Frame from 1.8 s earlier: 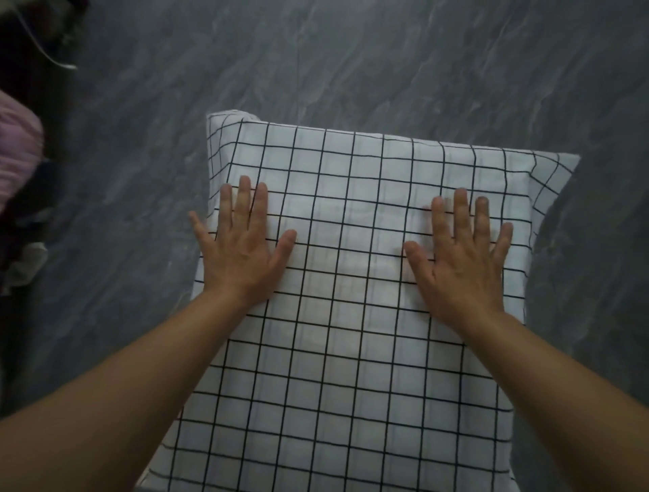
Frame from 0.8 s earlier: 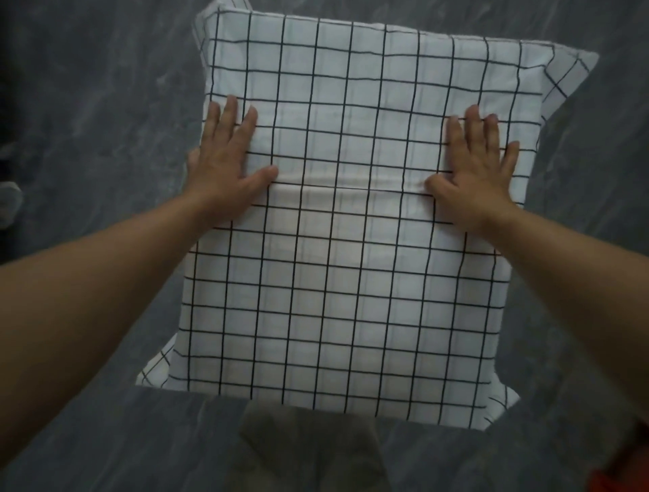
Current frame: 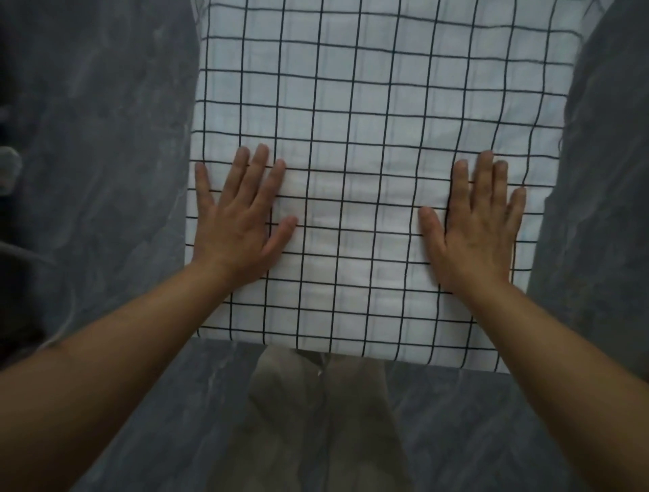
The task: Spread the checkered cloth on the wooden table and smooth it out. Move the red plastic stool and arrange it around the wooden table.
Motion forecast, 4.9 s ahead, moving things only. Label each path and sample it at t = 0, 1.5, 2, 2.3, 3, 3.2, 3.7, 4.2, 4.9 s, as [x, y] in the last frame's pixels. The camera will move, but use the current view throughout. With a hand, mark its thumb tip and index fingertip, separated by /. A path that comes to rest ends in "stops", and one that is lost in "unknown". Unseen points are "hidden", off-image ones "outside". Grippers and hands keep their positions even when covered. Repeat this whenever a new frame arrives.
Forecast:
white checkered cloth: [365, 162] [379, 137] stops

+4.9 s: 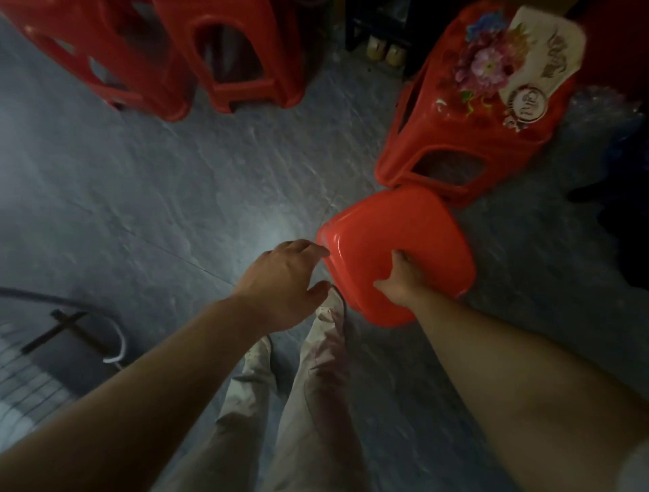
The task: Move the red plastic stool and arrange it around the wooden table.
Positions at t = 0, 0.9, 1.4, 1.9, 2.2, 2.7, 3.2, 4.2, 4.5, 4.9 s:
red plastic stool: [398, 254] [385, 250] [257, 257] [114, 281] [94, 287] [98, 288] [122, 290] [136, 287] [132, 293] [139, 293]
left hand: [329, 276]/[329, 241] [264, 297]/[252, 262] [138, 416]/[58, 330] outside outside outside [24, 342]/[3, 383] [14, 357]/[9, 414] [14, 361]/[6, 419] [25, 357]/[11, 415]
right hand: [374, 282]/[399, 250] [327, 285]/[352, 257] [107, 370]/[117, 324] outside outside outside [14, 352]/[4, 350] outside outside outside

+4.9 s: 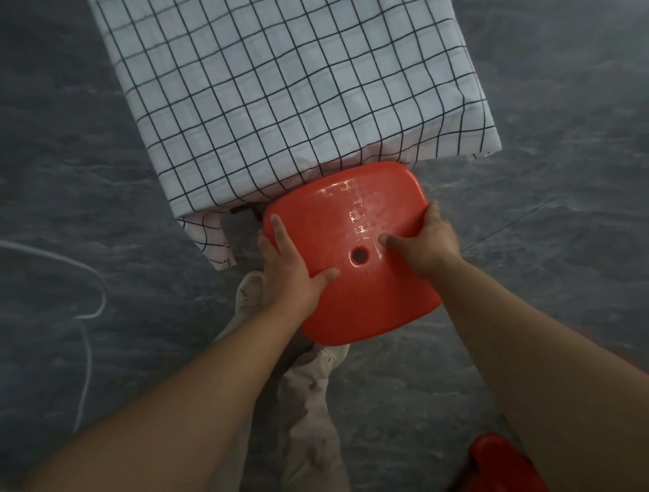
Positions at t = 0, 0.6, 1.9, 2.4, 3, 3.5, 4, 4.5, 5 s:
red plastic stool: [356, 254] [351, 242] [358, 217] stops
red plastic stool: [499, 467] [499, 467] [499, 467] [499, 467] [499, 467] outside outside outside outside
left hand: [338, 271]/[272, 213] [343, 281]/[277, 209] outside outside outside outside outside outside outside
right hand: [378, 236]/[432, 202] [380, 280]/[435, 246] outside outside outside outside outside outside outside

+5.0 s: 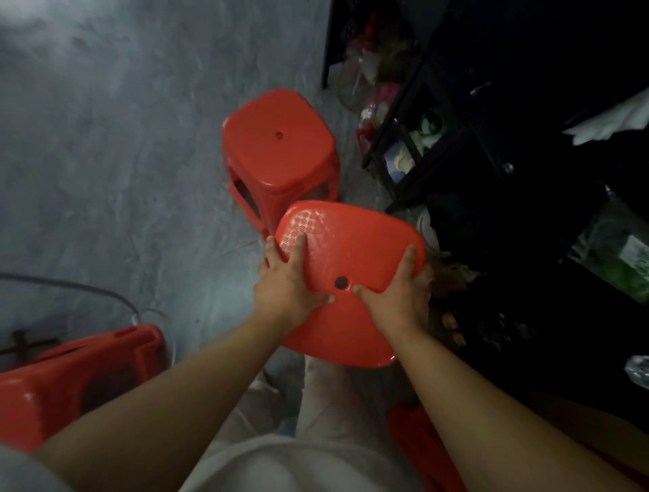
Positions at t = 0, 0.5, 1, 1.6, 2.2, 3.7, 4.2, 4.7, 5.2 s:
red plastic stool: [345, 282] [229, 298] [158, 273] [68, 234] outside outside outside outside outside
left hand: [336, 298]/[301, 230] [150, 385]/[58, 323] [53, 328]/outside outside outside outside outside outside outside
right hand: [354, 287]/[415, 245] [173, 347]/[221, 250] [77, 289]/[87, 189] outside outside outside outside outside outside

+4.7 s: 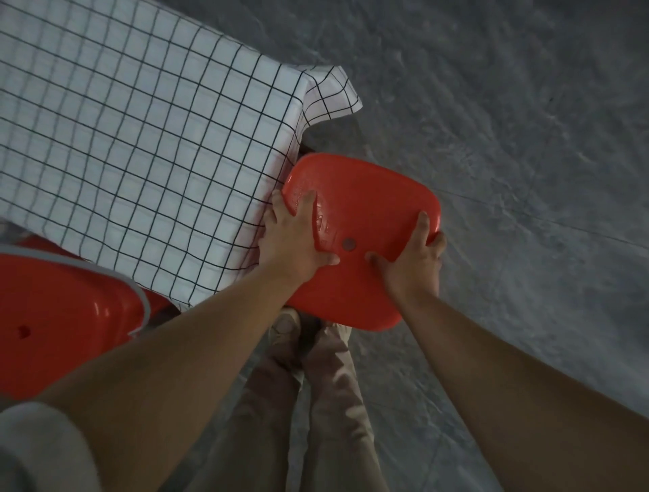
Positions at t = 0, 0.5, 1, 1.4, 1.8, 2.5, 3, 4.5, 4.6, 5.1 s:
left hand: [340, 260]/[310, 186] [321, 327]/[286, 243] outside outside outside outside outside outside outside outside
right hand: [370, 253]/[427, 212] [339, 315]/[368, 250] outside outside outside outside outside outside outside outside

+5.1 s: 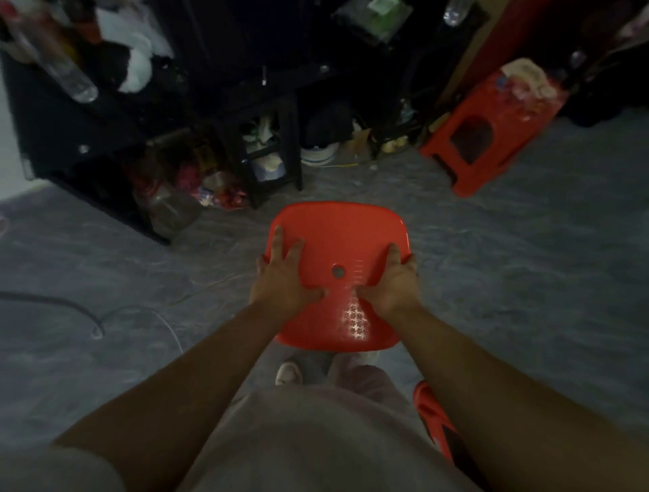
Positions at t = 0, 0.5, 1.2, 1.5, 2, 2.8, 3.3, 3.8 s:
red plastic stool: [339, 274] [428, 264] [571, 279] [619, 309] outside outside outside outside
left hand: [327, 293]/[301, 236] [469, 270]/[459, 211] [643, 256]/outside outside outside outside outside outside
right hand: [352, 290]/[395, 244] [489, 278]/[541, 256] outside outside outside outside outside outside

